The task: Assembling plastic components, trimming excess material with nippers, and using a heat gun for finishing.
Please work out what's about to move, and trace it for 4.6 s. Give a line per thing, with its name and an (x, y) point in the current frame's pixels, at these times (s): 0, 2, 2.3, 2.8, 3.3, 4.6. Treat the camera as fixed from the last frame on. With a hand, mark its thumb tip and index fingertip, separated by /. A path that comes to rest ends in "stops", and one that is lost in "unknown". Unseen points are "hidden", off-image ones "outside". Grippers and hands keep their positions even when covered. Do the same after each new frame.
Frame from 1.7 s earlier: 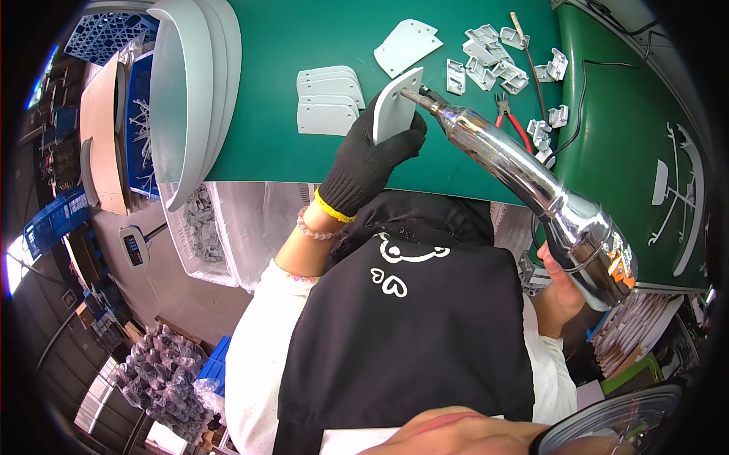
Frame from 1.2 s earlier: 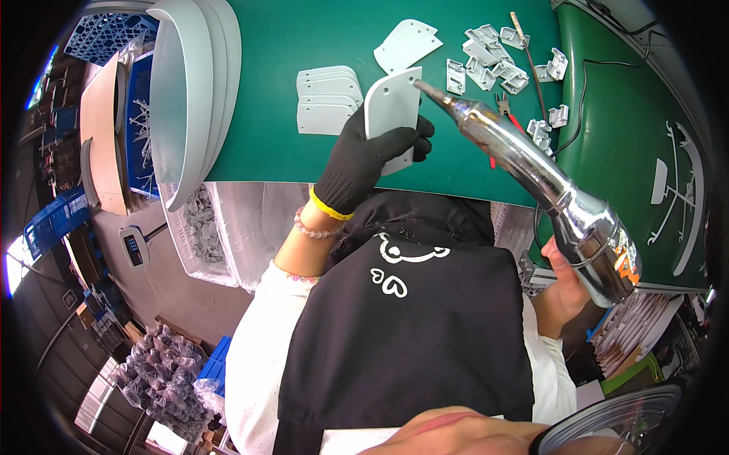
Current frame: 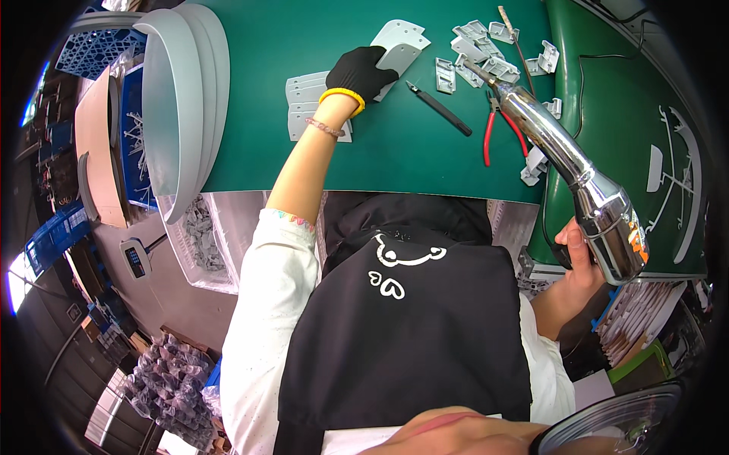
chrome heat gun: (572, 166) (551, 189) stops
grey plastic plate with holes: (310, 127) (374, 127) (380, 126) (381, 125) (380, 122) (382, 118)
left hand: (399, 72)/(385, 61) (380, 126)/(403, 98) (385, 134)/(406, 108) (391, 137)/(402, 103) (391, 138)/(399, 100) (397, 139)/(397, 97)
right hand: (574, 229)/(574, 227) (553, 185)/(541, 172) (562, 242)/(560, 234) (563, 240)/(560, 238) (559, 245)/(556, 240) (564, 237)/(558, 236)

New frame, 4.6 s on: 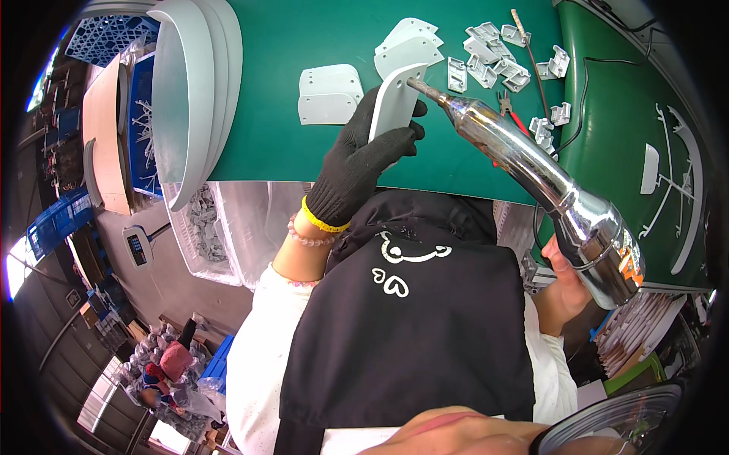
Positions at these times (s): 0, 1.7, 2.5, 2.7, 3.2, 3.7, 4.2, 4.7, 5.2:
chrome heat gun: (554, 191) (566, 169) (545, 193) (544, 193) (544, 194) (544, 193) (543, 193) (543, 193) (554, 187)
grey plastic plate with holes: (394, 111) (412, 59) stops
grey plastic plate with holes: (327, 109) (331, 121) (383, 120) (388, 119) (387, 119) (388, 118) (388, 117) (389, 116) (387, 124)
left hand: (407, 133)/(408, 92) (329, 131)/(316, 110) (397, 127)/(407, 100) (403, 131)/(410, 100) (406, 133)/(405, 96) (408, 132)/(406, 98) (412, 135)/(407, 102) (413, 134)/(406, 101) (395, 126)/(408, 97)
right hand: (569, 239)/(562, 238) (567, 234)/(569, 226) (549, 254)/(553, 242) (547, 253)/(551, 242) (545, 251)/(549, 242) (546, 250)/(552, 238) (546, 251)/(551, 239) (545, 250)/(549, 240) (555, 245)/(560, 237)

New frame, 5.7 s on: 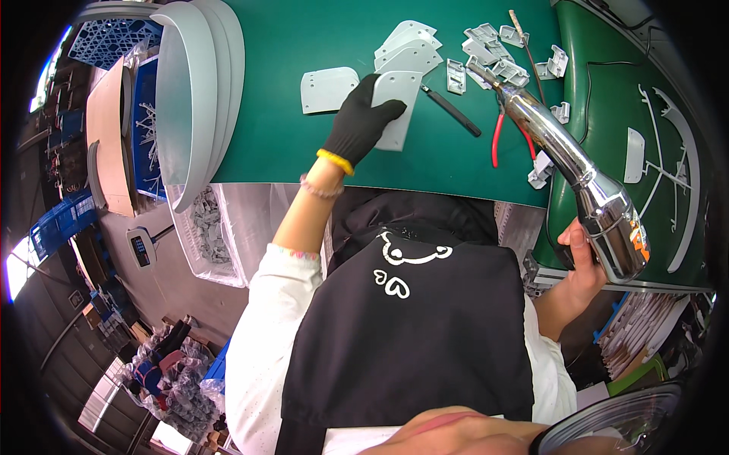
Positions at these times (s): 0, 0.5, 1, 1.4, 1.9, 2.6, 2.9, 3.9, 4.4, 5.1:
chrome heat gun: (576, 166) (575, 172) (566, 168) (564, 169) (559, 186) (557, 184) (556, 185) (556, 184) (556, 185) (561, 180)
grey plastic plate with holes: (394, 109) (373, 88) stops
grey plastic plate with holes: (329, 92) (329, 92) (333, 102) (337, 111) (402, 112) (406, 107) stops
left hand: (403, 99)/(398, 83) (379, 87)/(367, 57) (329, 117)/(315, 96) (332, 111)/(349, 100) (395, 120)/(401, 96) (403, 130)/(394, 99) stops
right hand: (572, 233)/(578, 227) (568, 235)/(578, 223) (565, 232)/(569, 225) (559, 235)/(570, 216) (568, 236)/(567, 227) (570, 227)/(566, 226) (568, 229)/(565, 224) (558, 244)/(561, 235) (564, 229)/(563, 224) (564, 236)/(564, 230)

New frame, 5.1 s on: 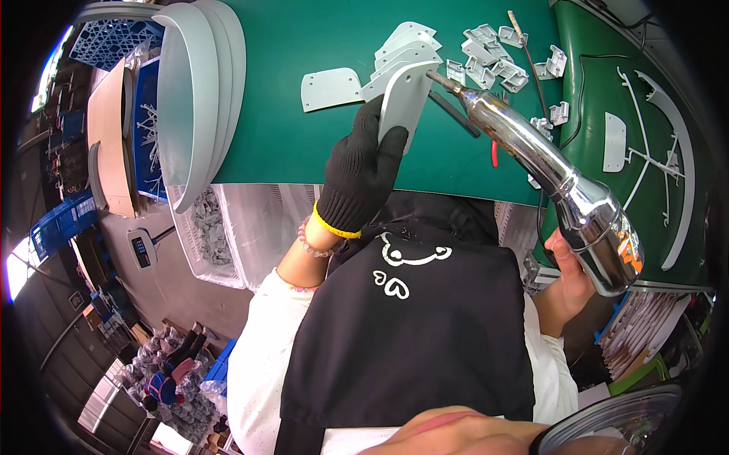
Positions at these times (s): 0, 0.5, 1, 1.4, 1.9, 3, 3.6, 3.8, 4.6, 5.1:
chrome heat gun: (560, 180) (571, 167) (572, 172) (565, 166) (564, 170) (546, 189) (545, 189) (546, 188) (545, 189) (563, 173)
grey plastic plate with holes: (406, 107) (408, 91) (432, 76) stops
grey plastic plate with holes: (331, 89) (331, 89) (331, 89) (335, 90) (317, 96) (405, 114) (404, 116) (406, 112) (404, 115) (386, 119)
left hand: (402, 132)/(390, 98) (402, 95)/(391, 80) (362, 86)/(339, 63) (336, 108)/(318, 78) (322, 102)/(316, 99) (410, 122)/(408, 94) (408, 123)/(404, 92) (409, 121)/(405, 91) (409, 122)/(402, 90) (386, 117)/(401, 99)
right hand: (564, 236)/(564, 229) (565, 240)/(574, 217) (564, 237)/(580, 210) (567, 224)/(572, 221) (557, 235)/(575, 202) (548, 246)/(555, 235) (546, 245)/(554, 235) (548, 246)/(555, 236) (549, 245)/(557, 235) (561, 235)/(568, 223)

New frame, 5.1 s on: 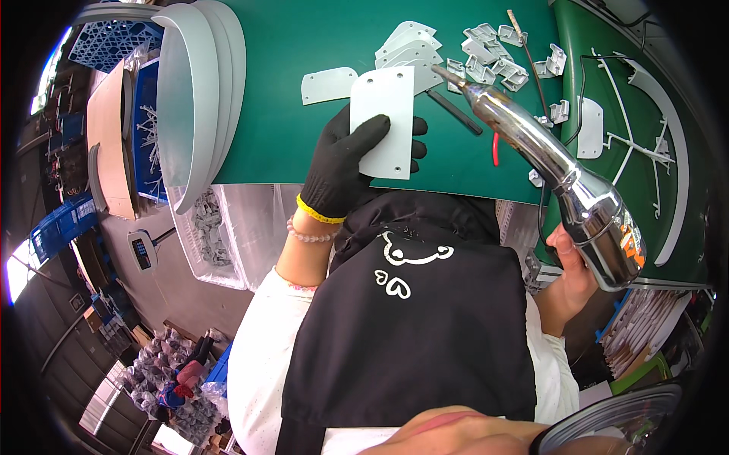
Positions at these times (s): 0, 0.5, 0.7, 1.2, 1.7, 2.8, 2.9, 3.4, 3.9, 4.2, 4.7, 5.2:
chrome heat gun: (563, 173) (566, 165) (562, 170) (553, 167) (548, 170) (542, 190) (543, 190) (541, 191) (541, 192) (541, 191) (542, 193) (565, 174)
grey plastic plate with holes: (383, 122) (324, 48) (325, 41) (323, 47) stops
grey plastic plate with holes: (329, 86) (329, 86) (329, 86) (332, 89) (311, 107) (385, 126) (386, 125) (383, 127) (382, 127) (381, 128) (381, 129) (379, 135)
left hand: (385, 118)/(400, 100) (332, 50)/(317, 35) (321, 44)/(308, 23) (325, 105)/(321, 72) (329, 107)/(347, 98) (408, 132)/(419, 130) (409, 131)/(420, 130) (407, 134)/(416, 131) (406, 135)/(414, 132) unknown
right hand: (560, 235)/(568, 223) (566, 225)/(572, 219) (555, 235)/(575, 200) (552, 230)/(564, 205) (546, 240)/(557, 209) (546, 248)/(551, 239) (547, 250)/(552, 240) (546, 250)/(549, 242) (546, 252)/(552, 242) (545, 252)/(550, 243) (544, 253)/(551, 244) (562, 243)/(564, 236)

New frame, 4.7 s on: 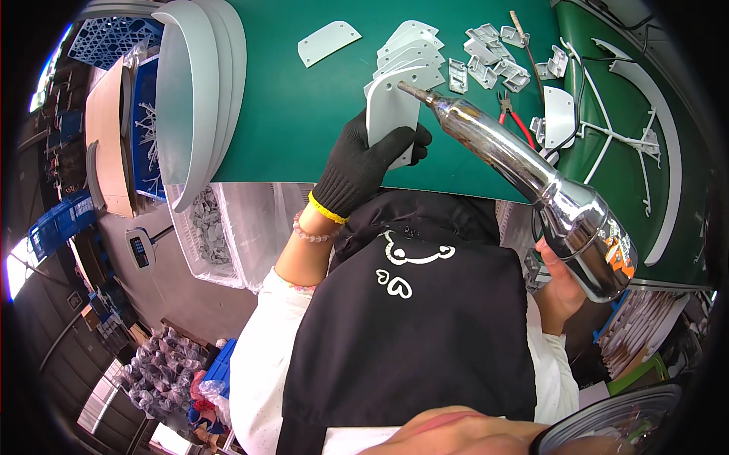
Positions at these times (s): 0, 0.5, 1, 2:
chrome heat gun: (543, 189) (566, 169) (595, 158) hidden
grey plastic plate with holes: (392, 116) (391, 121) (386, 126) (356, 113)
left hand: (409, 131)/(417, 129) (407, 132)/(418, 120) (403, 145)/(419, 119) (363, 136)/(393, 99)
right hand: (546, 248)/(552, 239) (564, 236)/(566, 230) (567, 236)/(581, 229) unknown

